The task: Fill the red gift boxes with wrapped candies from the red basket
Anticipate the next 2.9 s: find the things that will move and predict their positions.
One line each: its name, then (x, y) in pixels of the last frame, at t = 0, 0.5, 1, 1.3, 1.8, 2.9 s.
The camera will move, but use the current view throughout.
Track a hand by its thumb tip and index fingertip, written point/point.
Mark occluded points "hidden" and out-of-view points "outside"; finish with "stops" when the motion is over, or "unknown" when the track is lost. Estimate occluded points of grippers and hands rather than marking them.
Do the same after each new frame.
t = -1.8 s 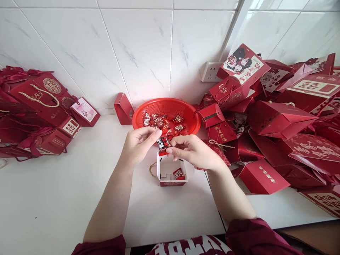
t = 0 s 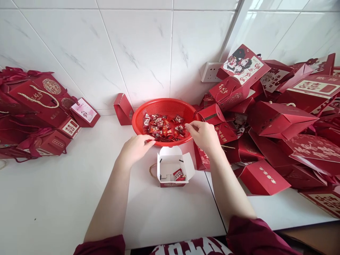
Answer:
red candy packet with round white label: hidden hidden hidden hidden (166, 136) (183, 145)
left hand: (156, 141)/(156, 143) (157, 144)/(157, 143) (156, 144)/(156, 143) (157, 144)/(156, 143) (156, 144)/(155, 144) (167, 145)/(157, 154)
right hand: (187, 125)/(188, 132) (170, 127)/(171, 127) (164, 135)/(168, 136) (168, 138)/(167, 137) (171, 135)/(179, 140) (193, 145)/(201, 153)

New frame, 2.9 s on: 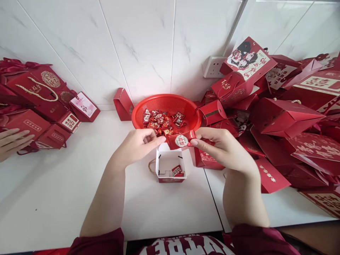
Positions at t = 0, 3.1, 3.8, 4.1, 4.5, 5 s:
red candy packet with round white label: (181, 140) (205, 145) (180, 142) hidden hidden hidden
left hand: (165, 140)/(155, 149) (166, 149)/(159, 152) (163, 148)/(155, 153) (154, 138)/(157, 138) (151, 139)/(156, 137) (149, 140)/(156, 137)
right hand: (192, 140)/(199, 149) (220, 140)/(211, 141) (188, 133)/(186, 133) (187, 120)/(185, 118) (157, 122)/(159, 121) (158, 125)/(160, 122)

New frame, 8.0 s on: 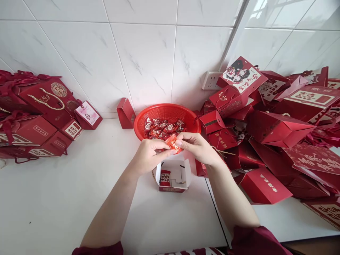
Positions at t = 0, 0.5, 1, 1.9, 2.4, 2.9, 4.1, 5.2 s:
small red gift box with gold rope handle: (173, 176) (173, 176) (173, 176) (166, 167) (166, 167) (165, 167) (168, 172) (168, 174)
orange-red wrapped candy: (173, 143) (173, 149) (169, 169) (169, 169) (169, 169) (169, 169) (169, 169) hidden
left hand: (177, 152)/(176, 155) (174, 150)/(169, 161) (169, 155)/(162, 160) (159, 151)/(150, 157) (159, 152)/(147, 156) (160, 150)/(161, 152) (161, 150)/(165, 152) (162, 175)/(163, 163)
right hand: (176, 143)/(176, 149) (174, 147)/(173, 151) (184, 140)/(178, 155) (171, 147)/(170, 149) (167, 134)/(167, 131) (171, 140)/(172, 138) (187, 164)/(185, 153) (176, 178)/(174, 168)

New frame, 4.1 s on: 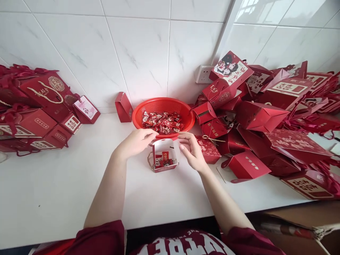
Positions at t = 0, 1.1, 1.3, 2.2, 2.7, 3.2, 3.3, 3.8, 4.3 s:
small red gift box with gold rope handle: (164, 157) (166, 156) (166, 155) (159, 163) (105, 128) (103, 112) (102, 110) (103, 107) (103, 110)
left hand: (157, 135)/(160, 139) (158, 158)/(159, 148) (158, 158)/(157, 142) (151, 173)/(154, 158) (107, 131)/(99, 126) (105, 115)/(98, 110) (105, 113)/(97, 109) (106, 112)/(93, 106) (122, 137)/(112, 133)
right hand: (180, 146)/(179, 137) (171, 160)/(169, 152) (172, 159)/(173, 142) (173, 159)/(171, 149) (172, 160)/(169, 150) (171, 161)/(167, 150) (171, 163)/(166, 151) (169, 163)/(164, 152) (170, 162)/(164, 156)

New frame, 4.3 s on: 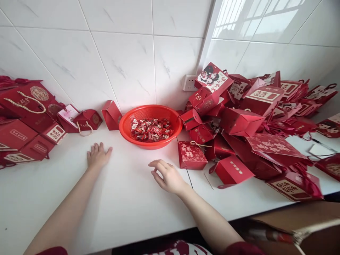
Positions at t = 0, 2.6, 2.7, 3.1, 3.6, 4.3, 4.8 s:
small red gift box with red cord handle: (191, 120) (185, 132) (177, 142) (152, 175) (152, 174) (155, 173) (152, 174)
right hand: (154, 173)/(148, 167) (199, 122)/(198, 129) (187, 128)/(187, 135) (154, 159)/(155, 159) (163, 159)/(170, 162) (164, 165)/(166, 166) (162, 165)/(163, 165)

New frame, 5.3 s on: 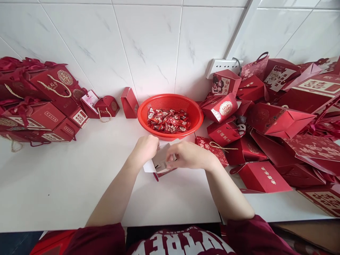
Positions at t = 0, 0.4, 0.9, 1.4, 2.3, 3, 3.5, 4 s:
red candy packet with round emblem: hidden hidden hidden hidden (173, 120) (163, 145) (164, 135) (160, 156)
left hand: (159, 147)/(155, 154) (160, 144)/(159, 149) (155, 138)/(153, 138) (151, 137)/(156, 130) (154, 141)/(156, 131) (152, 144)/(157, 131) stops
right hand: (170, 165)/(170, 163) (168, 163)/(168, 166) (179, 125)/(178, 130) (174, 129)/(175, 126) (173, 128)/(170, 121) (167, 153)/(161, 150) (171, 141)/(167, 143) (170, 138)/(178, 148)

